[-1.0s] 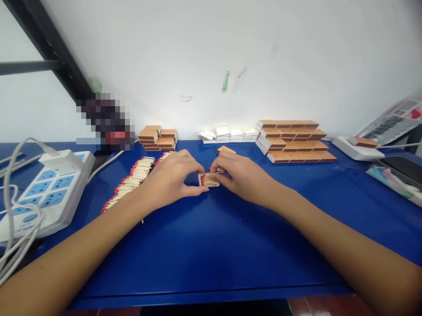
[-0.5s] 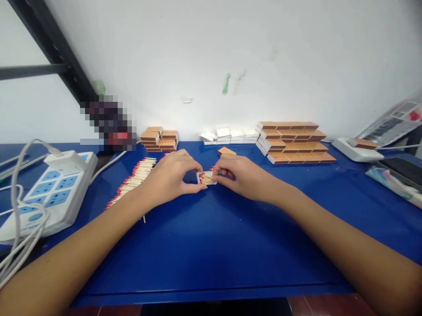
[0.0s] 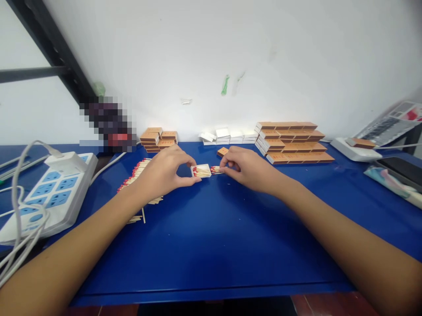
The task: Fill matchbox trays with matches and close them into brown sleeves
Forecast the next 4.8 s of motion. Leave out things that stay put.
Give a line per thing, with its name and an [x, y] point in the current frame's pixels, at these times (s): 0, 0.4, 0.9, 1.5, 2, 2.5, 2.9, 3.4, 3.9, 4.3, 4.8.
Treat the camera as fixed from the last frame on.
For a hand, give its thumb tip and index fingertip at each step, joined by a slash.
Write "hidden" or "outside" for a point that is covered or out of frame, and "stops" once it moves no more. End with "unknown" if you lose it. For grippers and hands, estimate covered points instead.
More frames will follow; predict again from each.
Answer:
white matchbox tray: [201, 171] [199, 169] [201, 171] [206, 175] [205, 178] [206, 178] [199, 168] [206, 176] stops
left hand: [199, 179]/[195, 170] [197, 176]/[192, 168] [198, 179]/[194, 171] [205, 183]/[200, 175] [204, 186]/[199, 179] [204, 186]/[200, 179] [198, 177]/[193, 169] [202, 185]/[198, 176] [203, 185]/[200, 176] [200, 181]/[194, 173] [201, 183]/[196, 174]
right hand: [222, 168]/[222, 171] [223, 172]/[222, 174] [221, 167]/[223, 170] [214, 174]/[219, 175] [218, 180]/[218, 181] [215, 175]/[218, 177] [222, 171]/[222, 173] [217, 170]/[218, 172] [222, 165]/[222, 168] [222, 170]/[222, 171] [222, 166]/[222, 169]

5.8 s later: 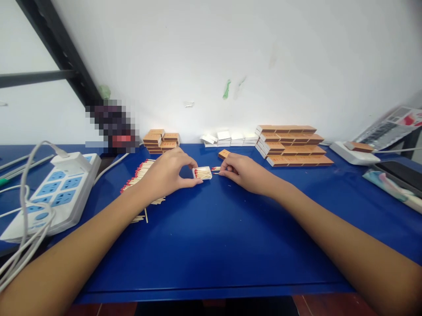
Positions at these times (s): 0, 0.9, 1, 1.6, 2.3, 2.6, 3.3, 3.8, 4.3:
white matchbox tray: [202, 173] [203, 174] [204, 175] [202, 173] [202, 174] [202, 174] [207, 178] [201, 173] [210, 182]
left hand: [200, 181]/[196, 172] [201, 182]/[196, 173] [202, 183]/[197, 174] [200, 181]/[195, 172] [199, 181]/[195, 173] [200, 182]/[196, 173] [205, 185]/[200, 176] [199, 180]/[195, 172] [209, 190]/[204, 181]
right hand: [222, 171]/[222, 174] [221, 169]/[222, 171] [219, 168]/[220, 170] [223, 176]/[224, 177] [221, 177]/[222, 176] [224, 171]/[226, 174] [222, 165]/[221, 167] [224, 169]/[226, 172] [213, 176]/[215, 180]

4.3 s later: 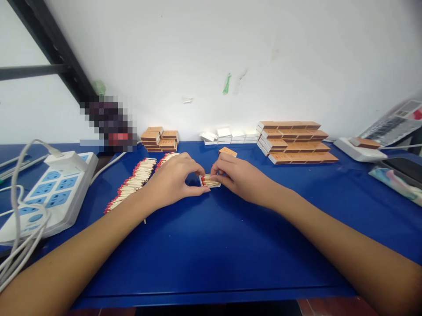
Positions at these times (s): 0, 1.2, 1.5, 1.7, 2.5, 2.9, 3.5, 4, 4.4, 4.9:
white matchbox tray: [210, 181] [204, 175] stops
small bunch of red-tipped matches: [218, 167] [218, 167] [218, 167] [218, 167] [218, 167] [218, 167] [218, 167] [218, 169] [209, 178] hidden
left hand: [208, 190]/[204, 180] [201, 183]/[197, 174] stops
right hand: [213, 175]/[215, 179] [222, 169]/[222, 170] [222, 167]/[223, 170] [215, 170]/[216, 171] [224, 168]/[224, 169] [229, 166]/[230, 169] [223, 167]/[225, 170] [224, 166]/[226, 169] [212, 177]/[214, 180] [218, 165]/[217, 167]

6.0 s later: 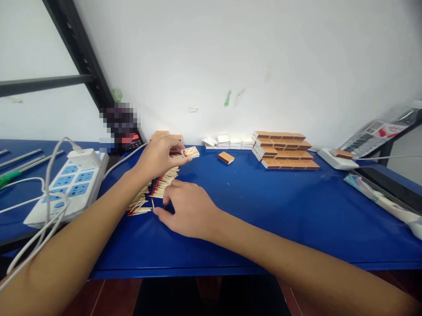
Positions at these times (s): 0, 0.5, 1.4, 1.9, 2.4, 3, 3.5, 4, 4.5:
white matchbox tray: [191, 154] [190, 154] [199, 167] [206, 176] stops
red-tipped match: [153, 205] [180, 203] [207, 164] [207, 173] hidden hidden hidden hidden hidden
left hand: [192, 158]/[184, 155] [192, 160]/[184, 156] [199, 173]/[193, 167] [204, 183]/[198, 176] [203, 182]/[200, 176] [204, 182]/[199, 179] [204, 184]/[203, 173] stops
right hand: [155, 209]/[167, 206] [194, 200]/[194, 205] [212, 164]/[213, 166] [209, 171]/[211, 174] [210, 170]/[209, 174] [208, 174]/[212, 176] [205, 176]/[208, 176] stops

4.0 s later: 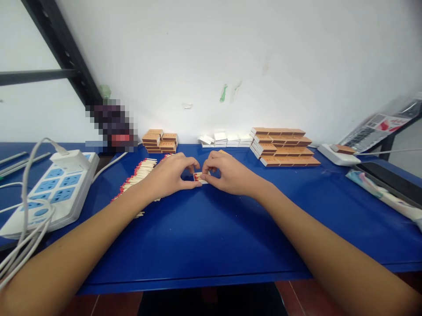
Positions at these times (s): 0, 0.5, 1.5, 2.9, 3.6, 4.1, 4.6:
white matchbox tray: [202, 178] [203, 178] [202, 178] [187, 159] [187, 161] [189, 163] [192, 166]
red-tipped match: hidden hidden hidden [147, 204] [198, 184] [199, 181] [199, 168]
red-tipped match: hidden hidden hidden [146, 206] [197, 187] stops
red-tipped match: hidden hidden hidden [145, 208] [196, 189] stops
left hand: [200, 183]/[198, 174] [200, 183]/[199, 173] [201, 185]/[197, 178] [183, 164]/[180, 162] [185, 168]/[181, 162] [187, 169]/[181, 164] [190, 174]/[184, 167]
right hand: [202, 175]/[204, 177] [203, 175]/[201, 178] [206, 175]/[209, 176] [155, 206]/[159, 208] [207, 187]/[207, 184] [207, 186]/[209, 185] [207, 169]/[208, 172]

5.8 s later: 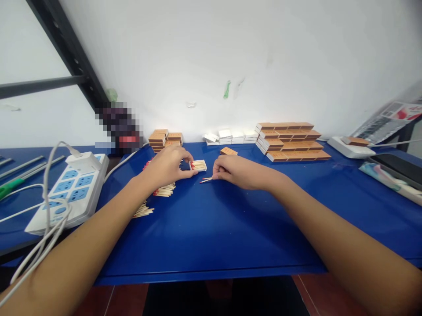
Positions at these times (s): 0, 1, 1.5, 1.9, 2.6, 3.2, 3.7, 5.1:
white matchbox tray: [198, 166] [199, 166] [204, 171] [205, 170] [199, 159] [200, 158] [207, 154] [205, 151]
brown matchbox sleeve: [229, 152] [229, 152] [229, 152] [229, 152] [215, 159] [214, 156] [216, 152] [214, 151]
red-tipped match: [207, 179] [203, 184] [206, 169] hidden hidden hidden hidden hidden
left hand: [197, 173]/[191, 167] [196, 173]/[191, 167] [202, 178]/[198, 171] [202, 176]/[197, 170] [199, 166]/[192, 163] [201, 162]/[203, 151] [200, 156]/[207, 152] [200, 150]/[205, 151]
right hand: [219, 176]/[217, 180] [211, 181]/[213, 185] [209, 168]/[211, 171] [231, 152]/[237, 146] [219, 169]/[218, 158] [219, 163]/[216, 155] [221, 158]/[218, 151] [217, 157]/[216, 152]

